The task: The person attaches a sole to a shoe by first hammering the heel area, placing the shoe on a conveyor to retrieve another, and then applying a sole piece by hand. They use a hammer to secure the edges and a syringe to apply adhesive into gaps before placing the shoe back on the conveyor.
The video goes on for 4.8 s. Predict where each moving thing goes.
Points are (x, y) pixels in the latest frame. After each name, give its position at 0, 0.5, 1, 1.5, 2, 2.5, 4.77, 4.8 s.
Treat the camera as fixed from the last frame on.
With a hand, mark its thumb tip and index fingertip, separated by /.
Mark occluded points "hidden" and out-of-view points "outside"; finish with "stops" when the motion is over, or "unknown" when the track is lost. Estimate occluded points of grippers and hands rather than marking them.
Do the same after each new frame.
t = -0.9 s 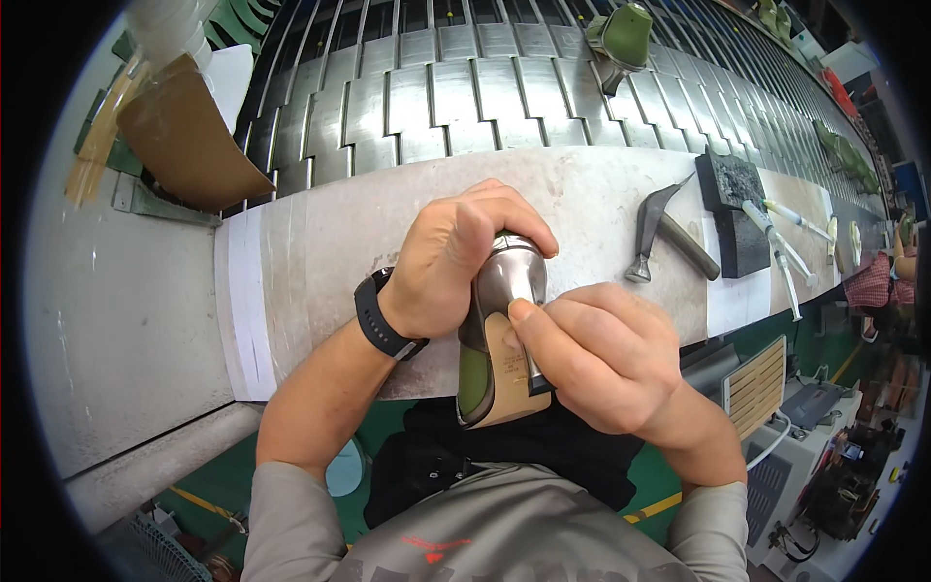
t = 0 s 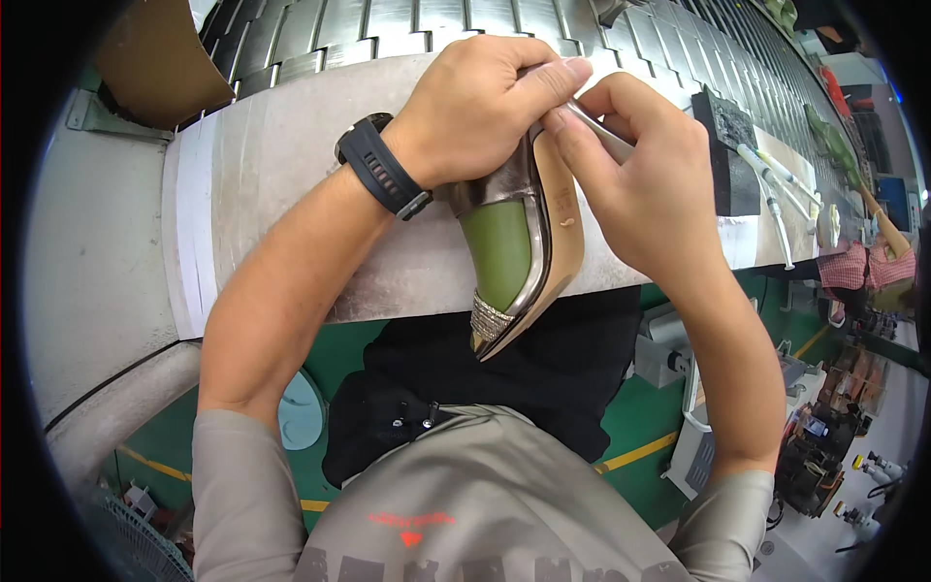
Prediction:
metallic high-heeled shoe on green last: (521, 211) (520, 207) (523, 207) (523, 209) (453, 156) (431, 222) (470, 199) (473, 197)
left hand: (575, 68)/(560, 91) (581, 72)/(556, 89) (583, 71)/(558, 83) (588, 77)/(557, 86) (423, 166)/(373, 92) (432, 281)/(403, 175) (487, 293)/(468, 183) (489, 300)/(468, 181)
right hand: (555, 121)/(585, 112) (520, 155)/(528, 143) (537, 172)/(539, 131) (541, 229)/(553, 158) (483, 175)/(518, 105) (431, 263)/(442, 154) (504, 216)/(506, 130) (506, 209)/(518, 122)

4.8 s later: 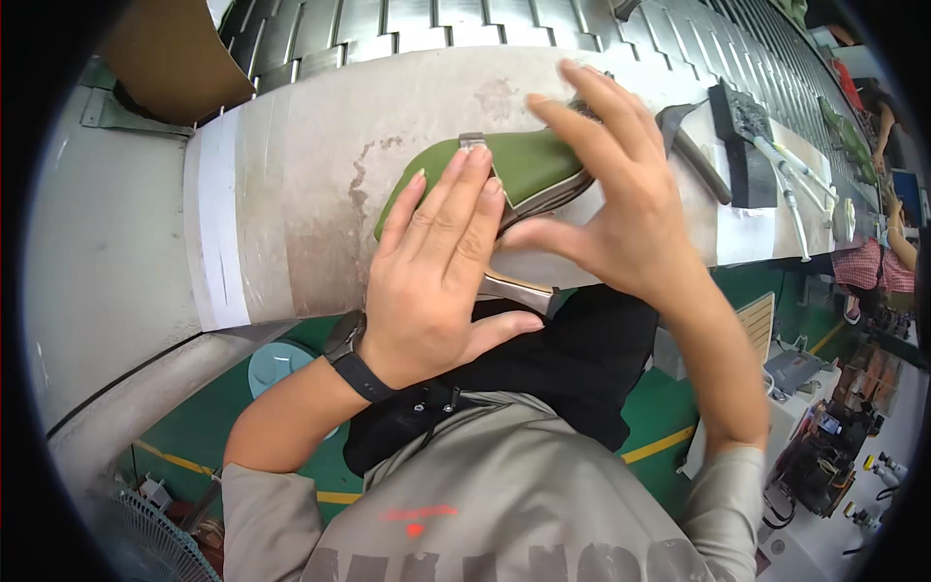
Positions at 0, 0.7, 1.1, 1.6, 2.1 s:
metallic high-heeled shoe on green last: (502, 189) (527, 183) (531, 181) (526, 171) (538, 158)
cobbler's hammer: (688, 145) (656, 166) (668, 188) (674, 221) (670, 214)
left hand: (517, 290)/(498, 174) (534, 207)/(538, 106) (558, 191)/(558, 85) (558, 153)/(540, 101) (573, 156)/(545, 101)
right hand: (533, 201)/(545, 115) (664, 185)/(657, 135) (648, 205)/(687, 177) (685, 216)/(631, 175) (674, 218)/(629, 175)

